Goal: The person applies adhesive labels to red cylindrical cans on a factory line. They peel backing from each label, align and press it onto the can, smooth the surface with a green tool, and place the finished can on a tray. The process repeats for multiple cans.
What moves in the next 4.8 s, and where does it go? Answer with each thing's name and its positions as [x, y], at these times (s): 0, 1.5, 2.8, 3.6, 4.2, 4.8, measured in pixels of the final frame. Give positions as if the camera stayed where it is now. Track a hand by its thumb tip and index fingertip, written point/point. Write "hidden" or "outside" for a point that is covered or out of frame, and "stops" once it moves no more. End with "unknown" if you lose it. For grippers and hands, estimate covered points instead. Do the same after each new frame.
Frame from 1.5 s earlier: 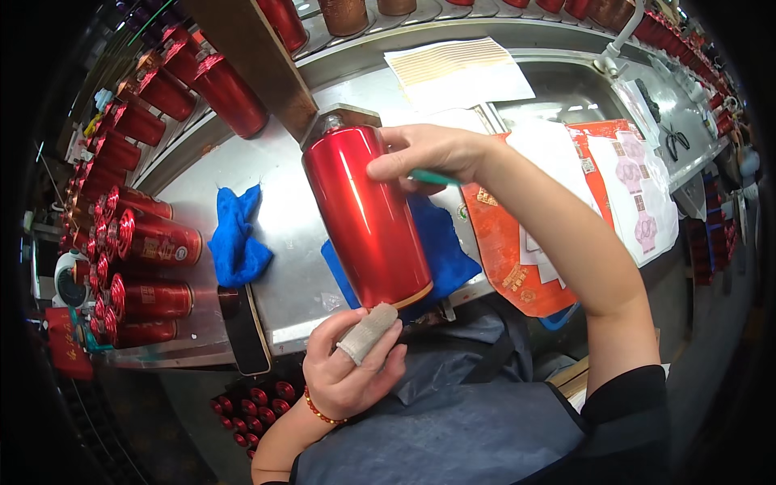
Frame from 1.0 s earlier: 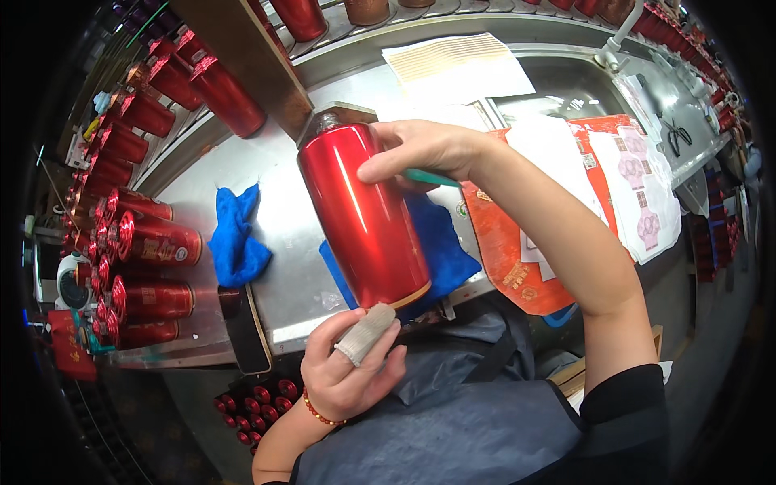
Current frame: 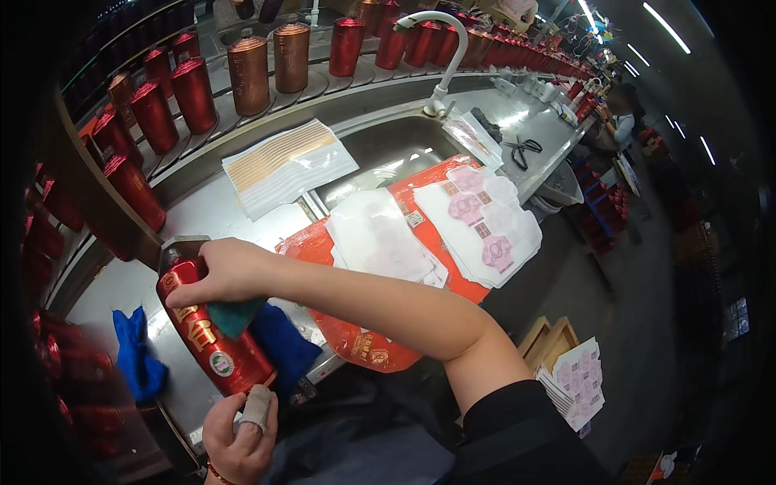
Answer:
green plastic scraper: [234, 316] [493, 166] [261, 317] [308, 356] [301, 355] [250, 259]
clear label with gold square seal: [480, 222] [462, 138] [181, 335] [217, 326] stops
left hand: [260, 418]/[267, 403] [286, 379]/[218, 331] [261, 355]/[194, 317] [214, 347]/[201, 312] [212, 350]/[202, 313] [254, 375]/[196, 314]
right hand: [173, 307]/[204, 277] [486, 132]/[487, 132] [214, 292]/[203, 285] [249, 348]/[238, 285] [243, 343]/[237, 283] [242, 252]/[237, 231]

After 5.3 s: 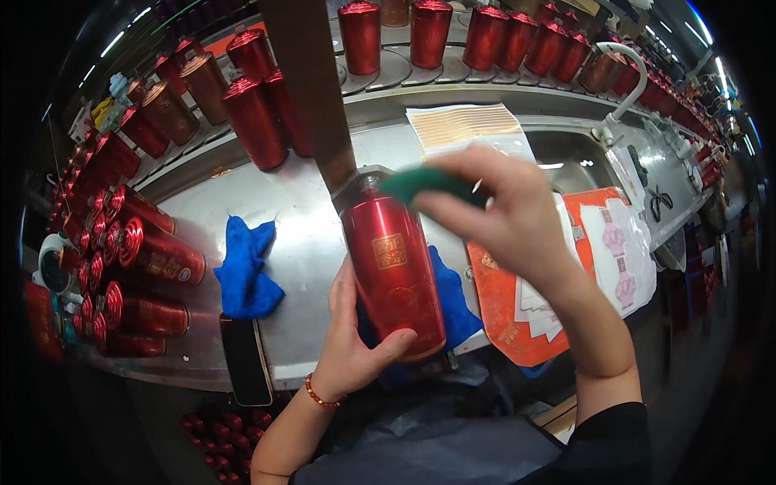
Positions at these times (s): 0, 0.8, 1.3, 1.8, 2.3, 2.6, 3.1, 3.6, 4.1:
green plastic scraper: [427, 187] [475, 239] [437, 303] [437, 318] [446, 317] [476, 287] [415, 412] [445, 182] [423, 325]
clear label with gold square seal: [396, 276] [401, 270] [428, 268] [429, 266] [421, 267] [399, 270] [423, 272] [426, 275] [411, 278]
left hand: [411, 336]/[357, 257] [379, 314]/[360, 257] [427, 348]/[355, 255] [431, 346]/[354, 257] [426, 356]/[351, 260] [417, 361]/[365, 264] [425, 351]/[357, 261] [428, 362]/[350, 267] [433, 358]/[358, 265]
right hand: [419, 229]/[413, 202] [475, 253]/[472, 223] [470, 316]/[436, 293] [471, 327]/[434, 308] [476, 325]/[448, 315] [470, 297]/[470, 280] [442, 406]/[408, 406] [442, 232]/[419, 211] [441, 327]/[411, 312]

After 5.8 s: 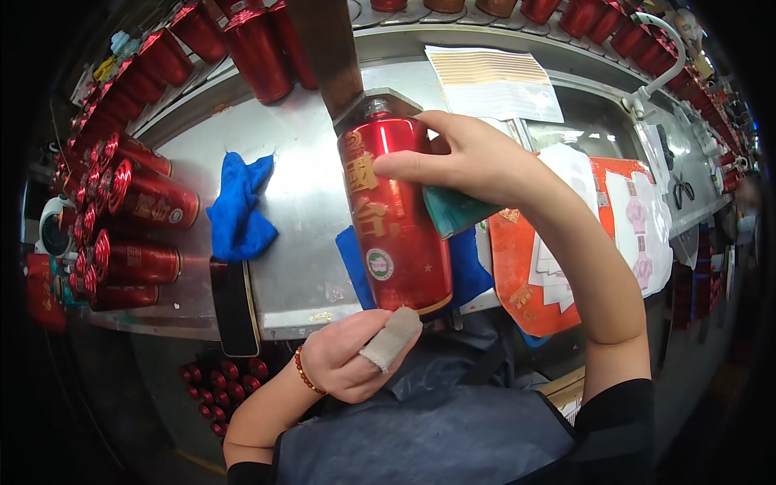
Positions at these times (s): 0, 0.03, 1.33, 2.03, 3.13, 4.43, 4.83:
red metallic bottle: [395, 212] [395, 213] [401, 210] [402, 208] [295, 433] hidden hidden
green plastic scraper: [458, 210] [459, 207] [469, 189] [495, 198] hidden [656, 158] [620, 37]
left hand: [383, 332]/[408, 333] [382, 332]/[407, 332] [398, 334]/[419, 326] [329, 109]/[356, 129] [265, 448]/[265, 447] [271, 423]/[270, 425] [221, 407]/[217, 401]
right hand: [392, 170]/[402, 139] [392, 168]/[404, 141] [383, 162]/[393, 159] [498, 191]/[483, 170] [386, 313]/[374, 315] [645, 153]/[639, 117] outside/[594, 10]

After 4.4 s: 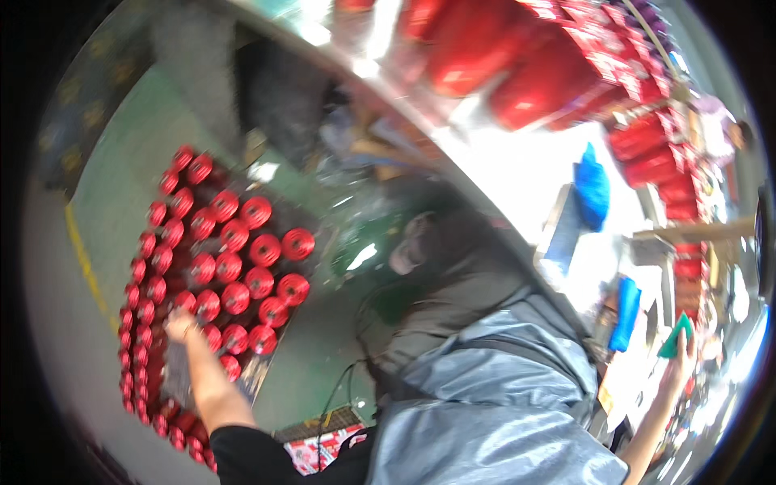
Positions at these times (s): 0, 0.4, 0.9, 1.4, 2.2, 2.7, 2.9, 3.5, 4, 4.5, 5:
red metallic bottle: hidden hidden [668, 226] [681, 292] [635, 301] [645, 301] [647, 301] [646, 300] [646, 301] [652, 297] [652, 297]
green plastic scraper: [677, 337] [684, 287] [691, 304] [699, 329] [634, 329] [626, 361] [620, 353] [620, 346] [633, 348] [656, 389] [659, 400]
clear label with large gold characters: hidden hidden hidden hidden [626, 348] [626, 348] [626, 348] [624, 349] [634, 348] [663, 367] [660, 383]
white label backing paper: hidden hidden hidden hidden [626, 348] [626, 348] [626, 348] [624, 349] [634, 348] [663, 367] [661, 381]
left hand: [168, 303]/[163, 303] [158, 242]/[156, 229] [516, 181]/[508, 138] [674, 316]/[684, 272] [643, 297]/[625, 246] [587, 347]/[637, 272] [589, 342]/[643, 272] [590, 342]/[641, 271] [589, 345]/[640, 271] [650, 375]/[658, 357] [647, 368]/[641, 361]
right hand: [676, 332]/[680, 319] [698, 262]/[685, 268] [684, 189]/[688, 197] [710, 293]/[709, 286] [643, 295]/[633, 266] [629, 336]/[629, 329] [624, 332]/[626, 325] [623, 324]/[624, 312] [635, 326]/[634, 324] [656, 367]/[658, 363] [664, 374]/[659, 372]

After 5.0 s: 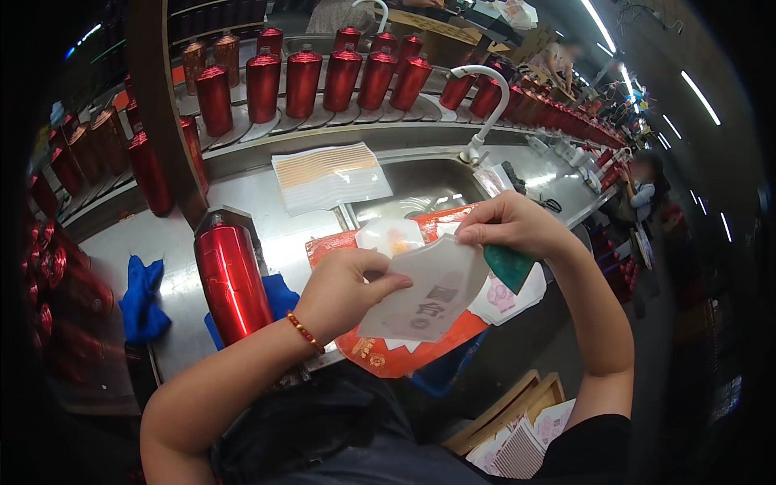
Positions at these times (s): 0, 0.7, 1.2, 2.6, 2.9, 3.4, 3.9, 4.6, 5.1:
red metallic bottle: [233, 281] [233, 281] [233, 281] [233, 281] [233, 281] [242, 293] [237, 292] [233, 296] [233, 297]
green plastic scraper: [509, 267] [505, 324] [503, 352] [566, 369] [499, 365] [288, 343] [274, 306] [266, 301] [262, 296]
clear label with large gold characters: [427, 295] [429, 319] [466, 313] [557, 339] [472, 322] [217, 350] [226, 293] [217, 286] [207, 278]
white label backing paper: [424, 291] [431, 314] [434, 343] hidden hidden hidden hidden hidden hidden
left hand: [406, 284]/[394, 283] [398, 307]/[425, 268] [388, 323]/[411, 315] [465, 382]/[448, 368] [377, 403]/[398, 392] [220, 284]/[221, 260] [228, 279]/[222, 260] [246, 340]/[214, 281] [228, 327]/[219, 288]
right hand: [457, 242]/[456, 242] [461, 300]/[458, 263] [457, 326]/[465, 259] [568, 329]/[567, 321] [477, 332]/[463, 316] [250, 324]/[224, 317] [256, 278]/[234, 267] [239, 268]/[235, 260] [234, 259]/[229, 242]

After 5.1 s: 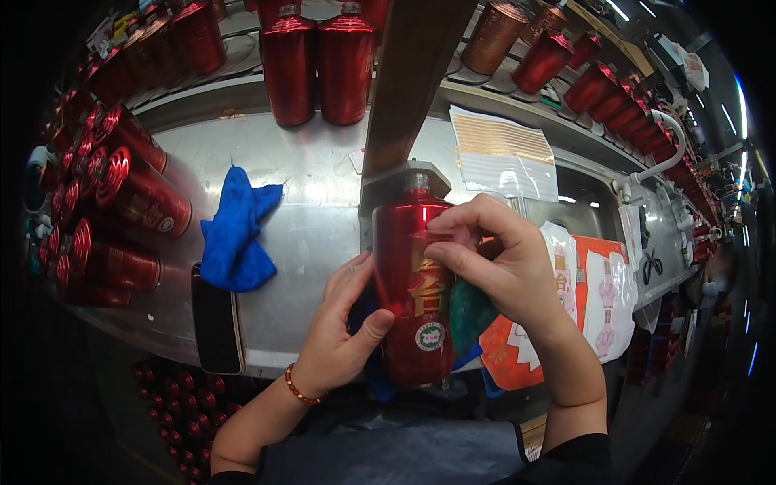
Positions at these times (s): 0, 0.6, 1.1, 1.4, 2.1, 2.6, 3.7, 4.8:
red metallic bottle: [415, 291] [406, 282] [398, 281] [394, 277] [393, 277] [389, 275] stops
green plastic scraper: [469, 313] [465, 386] [463, 383] [460, 379] [464, 297] [465, 292] [490, 225] [424, 210]
clear label with large gold characters: [429, 291] [421, 277] [407, 277] [400, 274] stops
left hand: [395, 324]/[374, 254] [377, 329]/[371, 261] [369, 328]/[368, 265] [366, 329]/[364, 265] [397, 212]/[364, 174] [370, 204]/[365, 177] [404, 244]/[363, 182] [406, 258]/[364, 182]
right hand: [439, 249]/[436, 222] [423, 355]/[445, 255] [420, 352]/[434, 254] [415, 351]/[429, 252] [414, 235]/[418, 198] [411, 230]/[410, 200] [467, 166]/[440, 184] [431, 219]/[411, 189]

